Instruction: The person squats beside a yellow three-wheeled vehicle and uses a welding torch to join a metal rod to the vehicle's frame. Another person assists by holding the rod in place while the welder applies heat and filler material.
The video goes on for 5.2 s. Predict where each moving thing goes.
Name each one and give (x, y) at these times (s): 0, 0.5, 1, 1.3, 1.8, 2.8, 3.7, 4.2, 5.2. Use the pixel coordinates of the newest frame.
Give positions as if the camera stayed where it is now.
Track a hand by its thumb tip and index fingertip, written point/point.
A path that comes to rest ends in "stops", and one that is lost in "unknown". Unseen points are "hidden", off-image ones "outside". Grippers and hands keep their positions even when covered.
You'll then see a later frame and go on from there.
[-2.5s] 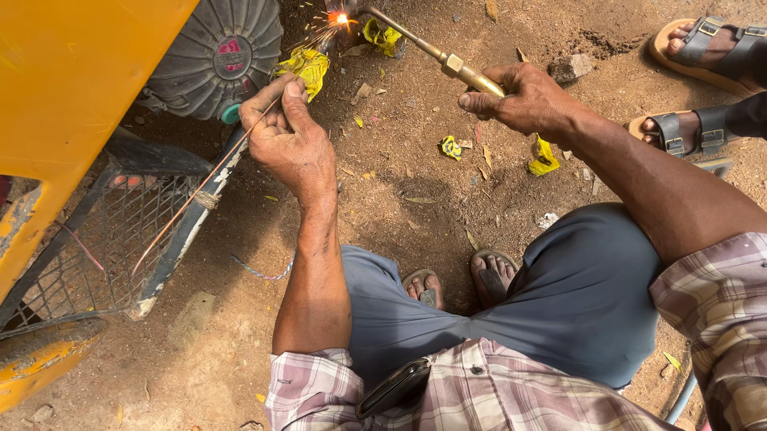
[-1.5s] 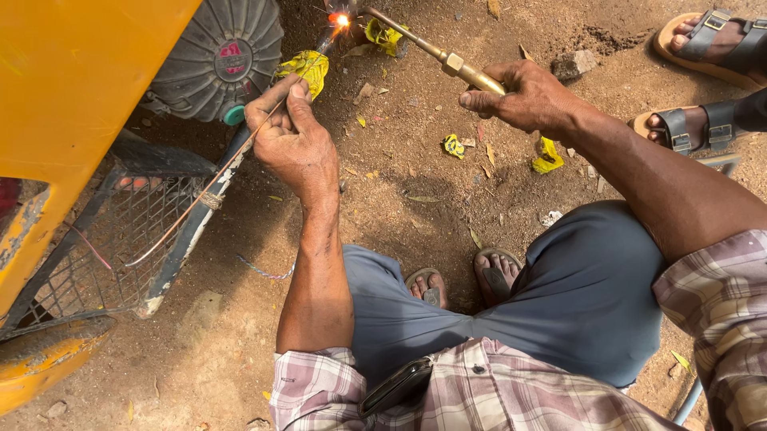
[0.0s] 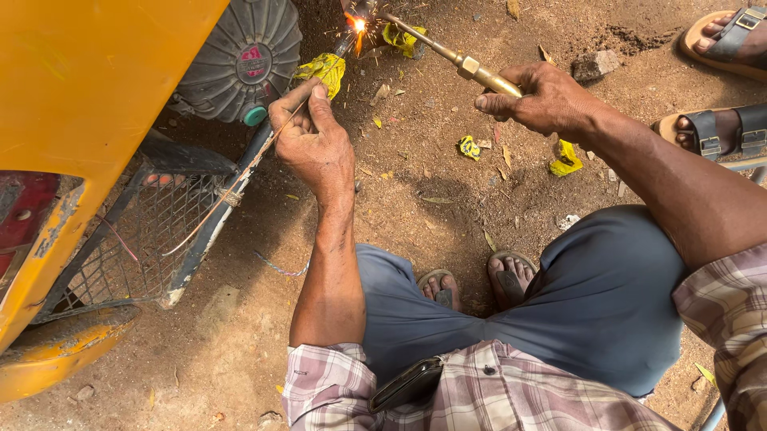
brass gas welding torch: (469, 67) (470, 68) (488, 67) (438, 112) (444, 114) (441, 114) (435, 112) (435, 111) (427, 115)
thin copper filler rod: (262, 150) (264, 150) (292, 158) (349, 165) (363, 194) (355, 195) (352, 173) (354, 162) (344, 168)
left hand: (317, 89)/(308, 87) (317, 89)/(308, 86) (331, 101)/(325, 96) (360, 115)/(357, 108) (371, 120)/(365, 115) (364, 119)/(361, 116) (362, 118)/(359, 113) (362, 116)/(358, 111) (357, 118)/(351, 111)
right hand: (482, 108)/(485, 107) (482, 108)/(488, 109) (487, 109)/(486, 120) (442, 145)/(442, 156) (443, 145)/(446, 156) (441, 145)/(445, 156) (436, 145)/(442, 155) (435, 144)/(439, 154) (430, 150)/(427, 154)

